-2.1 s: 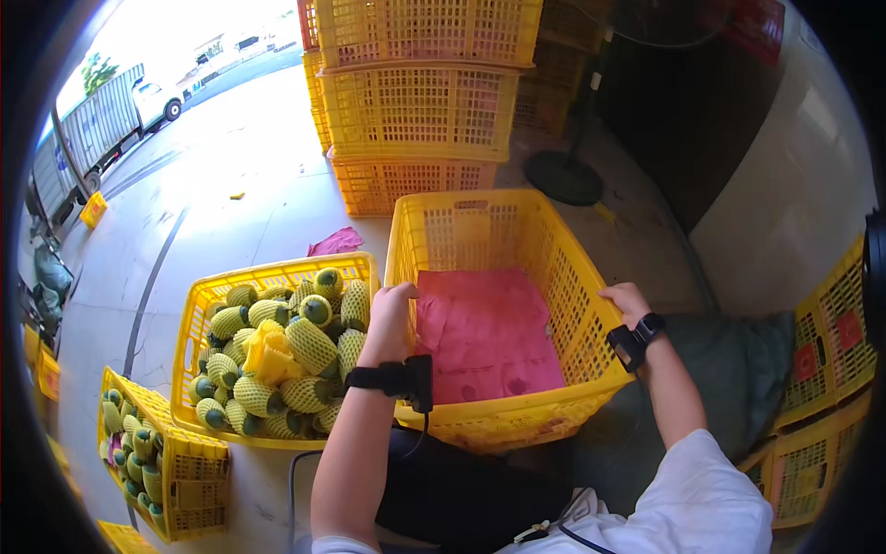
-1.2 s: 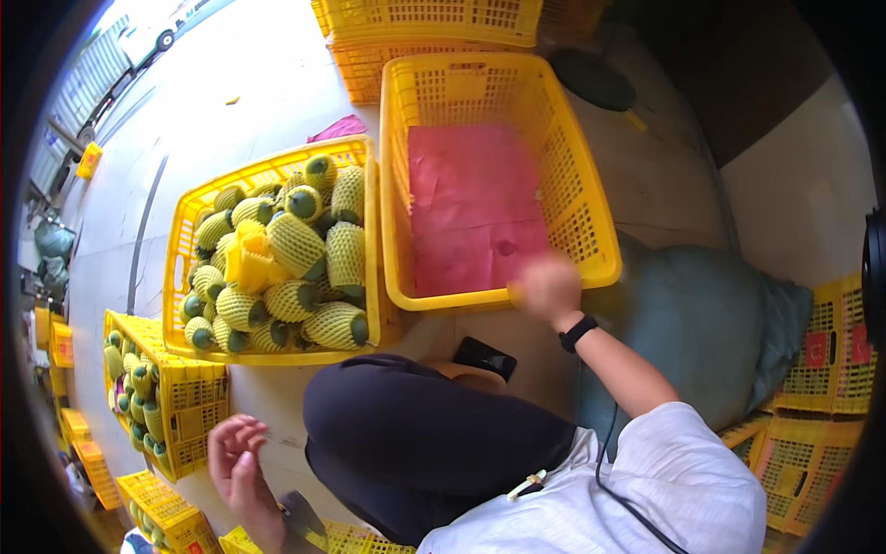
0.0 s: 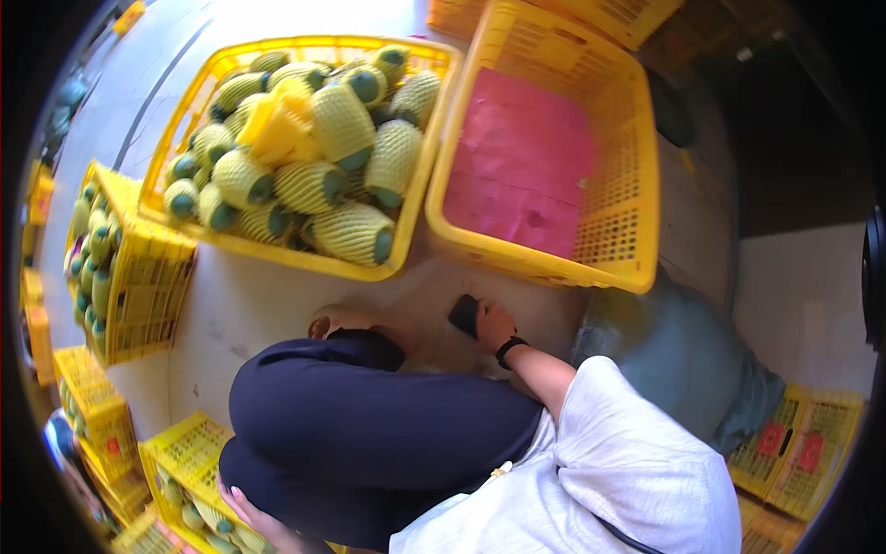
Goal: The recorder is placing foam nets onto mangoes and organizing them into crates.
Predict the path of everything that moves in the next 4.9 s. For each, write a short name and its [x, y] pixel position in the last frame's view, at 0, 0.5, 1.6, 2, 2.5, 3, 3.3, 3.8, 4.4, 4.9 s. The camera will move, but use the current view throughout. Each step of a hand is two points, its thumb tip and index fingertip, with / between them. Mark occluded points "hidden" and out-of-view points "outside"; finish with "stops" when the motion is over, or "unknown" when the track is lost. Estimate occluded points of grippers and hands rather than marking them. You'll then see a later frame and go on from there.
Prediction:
black smartphone: [469, 317] [673, 334] [678, 375] [699, 346] [694, 341] hidden hidden hidden hidden [696, 353]
left hand: [231, 493]/[220, 473] [239, 380]/[236, 365] [254, 346]/[252, 336] [280, 339]/[280, 327] [287, 452]/[266, 442] [304, 519]/[276, 512] [247, 488]/[228, 476] [241, 481]/[235, 478] [233, 475]/[225, 469] [216, 404]/[209, 391]
right hand: [476, 337]/[483, 301] [649, 355]/[684, 338] [636, 392]/[660, 380] [662, 354]/[683, 345] [680, 344]/[696, 340] [557, 353]/[555, 324] [530, 347]/[532, 319] [501, 376]/[509, 357] [490, 381]/[499, 369] [471, 405]/[475, 385]

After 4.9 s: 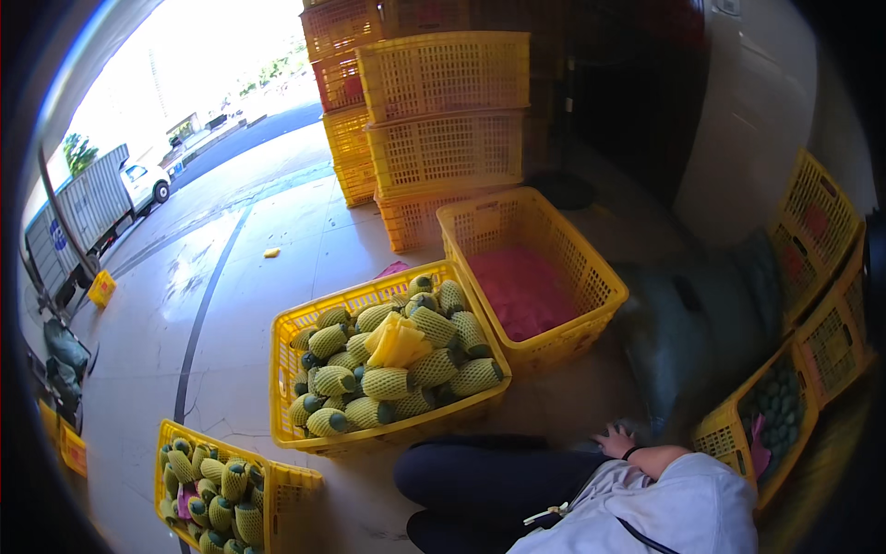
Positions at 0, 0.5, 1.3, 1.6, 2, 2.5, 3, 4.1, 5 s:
yellow crate with pink paper liner: [529, 277] [529, 277] [529, 277] [529, 277] [533, 285] [514, 292] [520, 287] [531, 281] [542, 298]
yellow crate of bare green mangoes with pink paper: [761, 427] [761, 427] [757, 425] [758, 429] [754, 436] [757, 441] [760, 440] [728, 461] [725, 455]
small stool covered in gray-green sacking: [623, 432] [647, 451] hidden hidden hidden outside stops
left hand: outside [428, 542]/[412, 535] [432, 528]/[417, 518] outside/[424, 550] [555, 362]/[549, 330] [548, 329]/[546, 323] [557, 329]/[552, 324] [559, 327]/[560, 313] [681, 459]/[686, 454]
right hand: [598, 448]/[591, 437] [636, 476]/[628, 457] [735, 467]/[747, 453] [729, 457]/[745, 451] [718, 450]/[727, 459] [722, 452]/[733, 459] [723, 453]/[733, 469] [673, 463]/[678, 483] [689, 460]/[687, 462]

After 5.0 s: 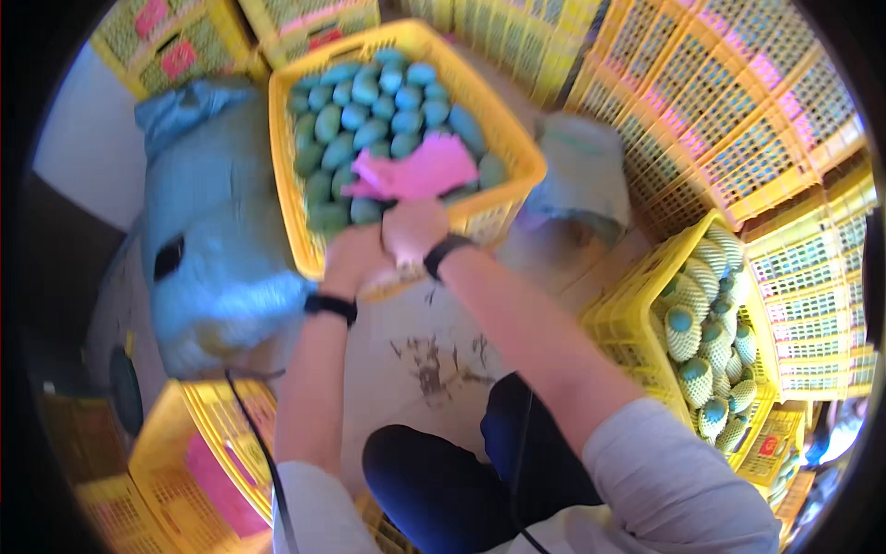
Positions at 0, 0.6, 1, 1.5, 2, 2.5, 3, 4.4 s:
yellow crate of bare green mangoes with pink paper: [395, 145] [409, 189] [441, 284] [421, 286] [435, 252] [431, 258] [434, 260] [441, 320]
left hand: [393, 257]/[385, 244] [427, 332]/[414, 322] [451, 454]/[441, 441] [471, 444]/[461, 430] [453, 415]/[444, 411] [444, 419]/[439, 418] [459, 453]/[446, 433] [446, 455]/[436, 442]
right hand: [395, 237]/[399, 234] [440, 314]/[444, 304] [538, 416]/[528, 399] [554, 387]/[534, 383] [533, 367]/[523, 354] [530, 381]/[521, 373] [519, 422]/[515, 414] [511, 436]/[519, 420]

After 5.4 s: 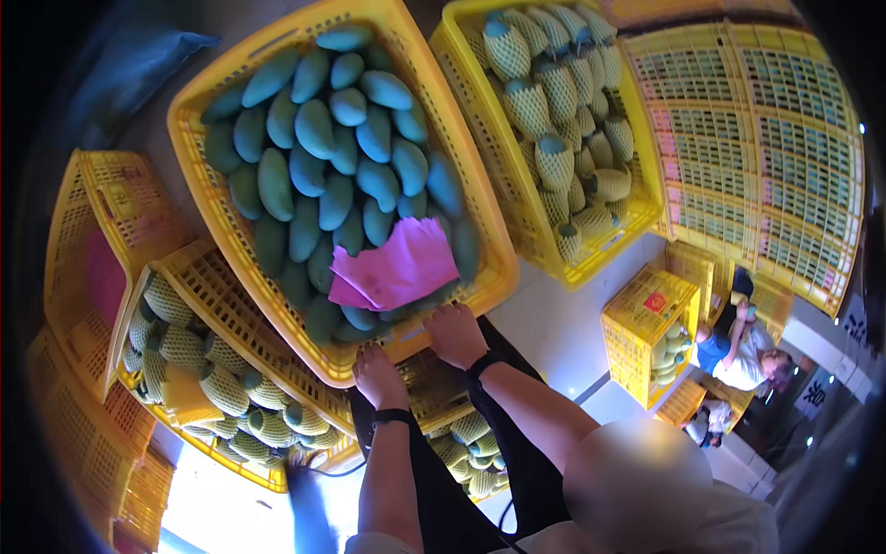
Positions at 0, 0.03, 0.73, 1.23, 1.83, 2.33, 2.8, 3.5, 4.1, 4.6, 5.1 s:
left hand: [374, 351]/[374, 346] [378, 354]/[376, 349] [440, 495]/[439, 476] outside outside outside outside unknown
right hand: [435, 336]/[435, 330] [436, 337]/[434, 330] [512, 476]/[537, 402] [644, 343]/[631, 319] [665, 238]/[661, 228] [793, 227]/[799, 215] [743, 201]/[740, 189] [824, 283]/[814, 227] [749, 339]/[710, 331] unknown

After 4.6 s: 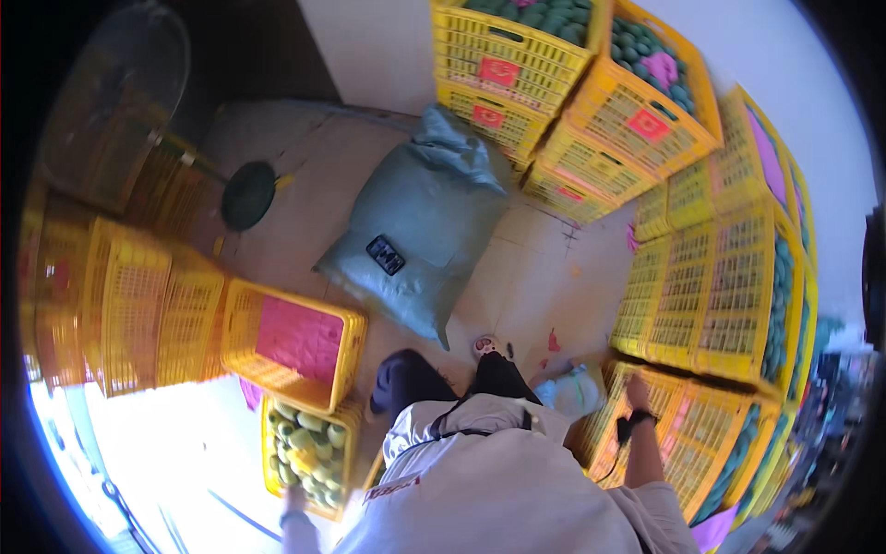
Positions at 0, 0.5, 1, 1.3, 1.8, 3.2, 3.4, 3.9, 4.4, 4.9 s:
left hand: [298, 485]/[295, 482] [423, 498]/[420, 496] [559, 473]/[557, 474] [602, 391]/[600, 397] [682, 394]/[698, 420] [703, 467]/[708, 463] [704, 468]/[707, 465] [705, 465]/[708, 461] stops
right hand: [623, 379]/[628, 380] [563, 264]/[559, 257] [517, 160]/[516, 158] [377, 156]/[367, 144] [372, 303]/[368, 300] [548, 301]/[523, 286] [546, 293]/[522, 281] [545, 264]/[522, 254] [546, 257]/[526, 245] [522, 323]/[506, 309]

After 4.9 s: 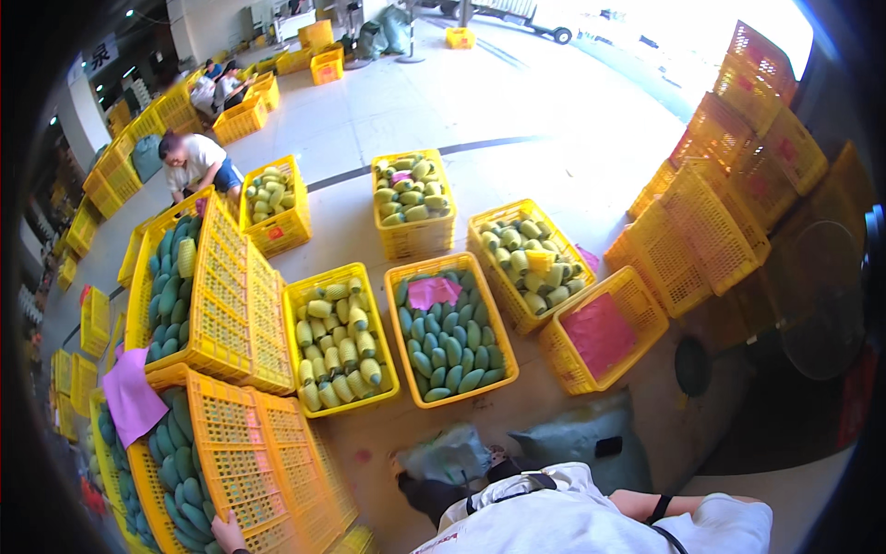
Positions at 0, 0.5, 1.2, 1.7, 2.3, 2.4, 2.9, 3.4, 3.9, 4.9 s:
yellow crate of bare green mangoes with pink paper: [448, 330] [448, 330] [448, 330] [443, 341] [437, 340] [436, 339] [434, 316] [434, 299] [443, 303] [464, 308]
left hand: [231, 510]/[221, 514] [237, 525]/[227, 535] [461, 400]/[445, 395] [407, 423]/[420, 426] [405, 421]/[412, 417] [405, 422]/[413, 417] [407, 397]/[414, 393] [400, 373]/[402, 371] [393, 366]/[395, 371] [443, 394]/[434, 408]
right hand: [596, 520]/[599, 515] [577, 479]/[576, 479] [588, 313]/[594, 311] [532, 380]/[517, 391] [525, 395]/[516, 398] [525, 395]/[516, 397] [521, 360]/[513, 361] [516, 339]/[508, 343] [516, 332]/[508, 340] [528, 391]/[540, 394]

